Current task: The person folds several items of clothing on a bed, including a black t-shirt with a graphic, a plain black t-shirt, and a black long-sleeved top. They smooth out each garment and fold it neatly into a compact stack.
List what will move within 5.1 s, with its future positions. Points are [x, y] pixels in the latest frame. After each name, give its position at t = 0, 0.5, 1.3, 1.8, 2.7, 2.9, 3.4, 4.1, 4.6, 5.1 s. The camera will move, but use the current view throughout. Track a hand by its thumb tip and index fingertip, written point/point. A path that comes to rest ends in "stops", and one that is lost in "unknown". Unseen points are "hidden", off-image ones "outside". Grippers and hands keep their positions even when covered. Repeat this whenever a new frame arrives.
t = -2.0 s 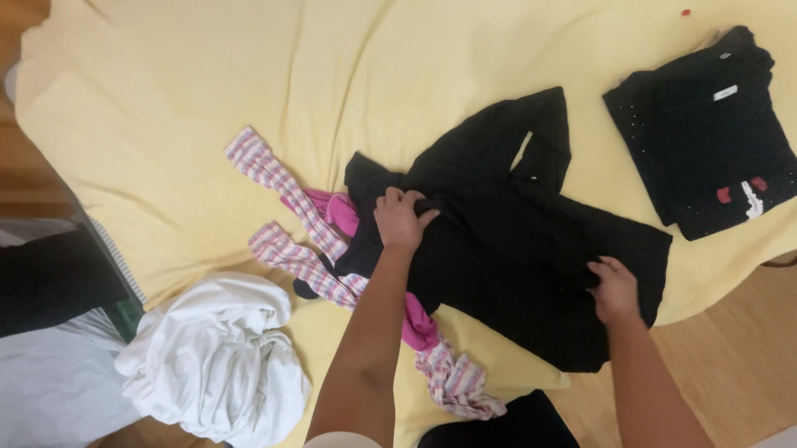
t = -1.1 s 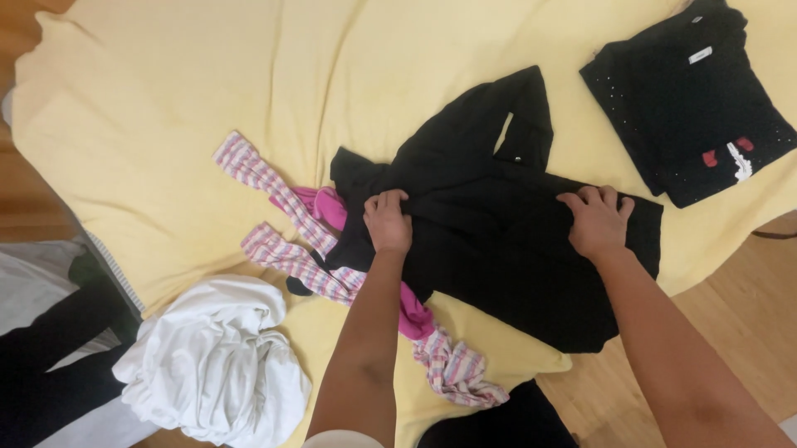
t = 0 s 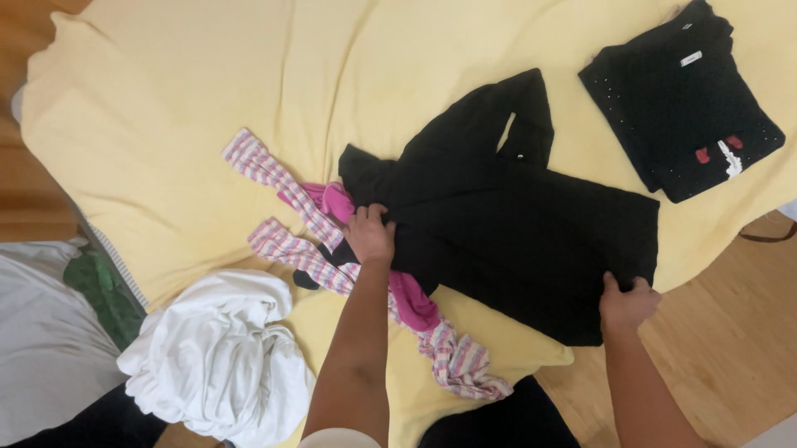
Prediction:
black long-sleeved top: [501, 229] [506, 225] [502, 220] [491, 243] [478, 240] [470, 238] [474, 243] [475, 247] [466, 246] [470, 240]
left hand: [392, 225]/[384, 207] [383, 228]/[377, 217] [439, 250]/[425, 218] [479, 242]/[476, 213] [431, 155]/[423, 143] [387, 147]/[379, 140] [344, 225]/[348, 220] [366, 271]/[355, 266] [317, 246]/[327, 237] [494, 256]/[505, 223]
right hand: [602, 276]/[631, 280] [644, 286]/[649, 291] [528, 299]/[545, 266] [541, 248]/[551, 224] [553, 220]/[558, 216] [548, 245]/[550, 231] [548, 287]/[543, 270] [439, 295]/[433, 245] [406, 291]/[383, 248] [536, 277]/[504, 230]

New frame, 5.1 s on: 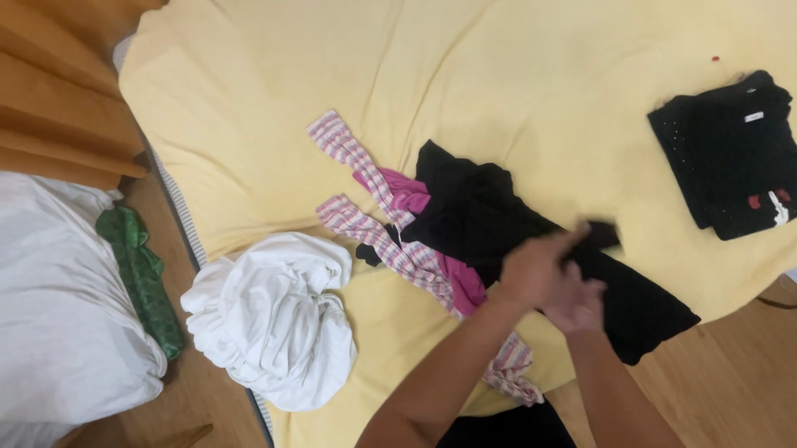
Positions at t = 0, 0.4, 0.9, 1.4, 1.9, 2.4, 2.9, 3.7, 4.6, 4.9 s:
black long-sleeved top: [533, 243] [551, 259] [541, 266] [542, 279] [537, 275] [527, 277] [518, 282] [520, 271] [499, 264] [502, 267]
left hand: [557, 260]/[572, 232] [539, 318]/[556, 301] [535, 273]/[521, 285] [504, 262]/[516, 260] [519, 295]/[521, 298] [493, 215]/[484, 196] [454, 206]/[440, 200] [510, 265]/[507, 229] [550, 326]/[565, 286] [548, 336]/[567, 285]
right hand: [596, 284]/[563, 240] [623, 306]/[603, 302] [647, 306]/[633, 296] [684, 340]/[667, 318] [610, 317]/[648, 316] [496, 324]/[493, 286] [484, 333]/[491, 294] [503, 313]/[518, 277] [597, 317]/[610, 302] [613, 346]/[612, 339]

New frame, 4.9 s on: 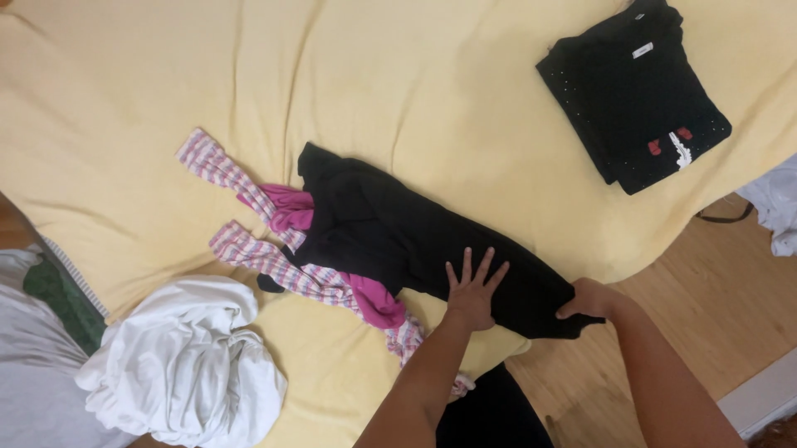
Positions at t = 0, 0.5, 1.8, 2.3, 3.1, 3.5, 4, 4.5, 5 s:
black long-sleeved top: [442, 251] [433, 244] [459, 231] [438, 223] [529, 255] [604, 207] [684, 174] [669, 93] [626, 105]
left hand: [492, 319]/[506, 262] [509, 322]/[502, 275] [479, 278]/[476, 276] [457, 213]/[472, 215] [477, 230]/[503, 234] [510, 221]/[543, 223] [543, 176]/[583, 179] [610, 3]/[656, 11] [528, 47]/[562, 52]
right hand: [561, 315]/[562, 305] [494, 264]/[482, 260] [511, 248]/[502, 246] [474, 283]/[444, 248] [567, 349]/[527, 322] [670, 249]/[630, 234] [756, 214]/[760, 195] [716, 141]/[726, 126] [673, 158]/[691, 146]

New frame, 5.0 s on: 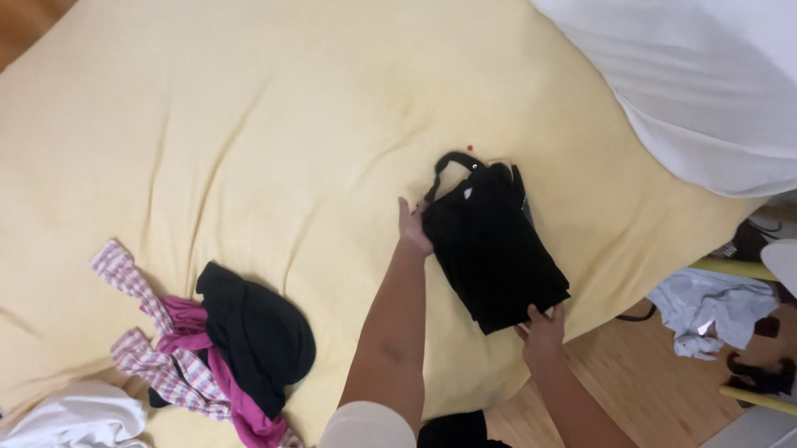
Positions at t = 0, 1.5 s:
black long-sleeved top: [492, 251] [486, 269]
left hand: [403, 195]/[438, 197] [507, 283]/[502, 242]
right hand: [531, 306]/[550, 292] [472, 340]/[492, 296]

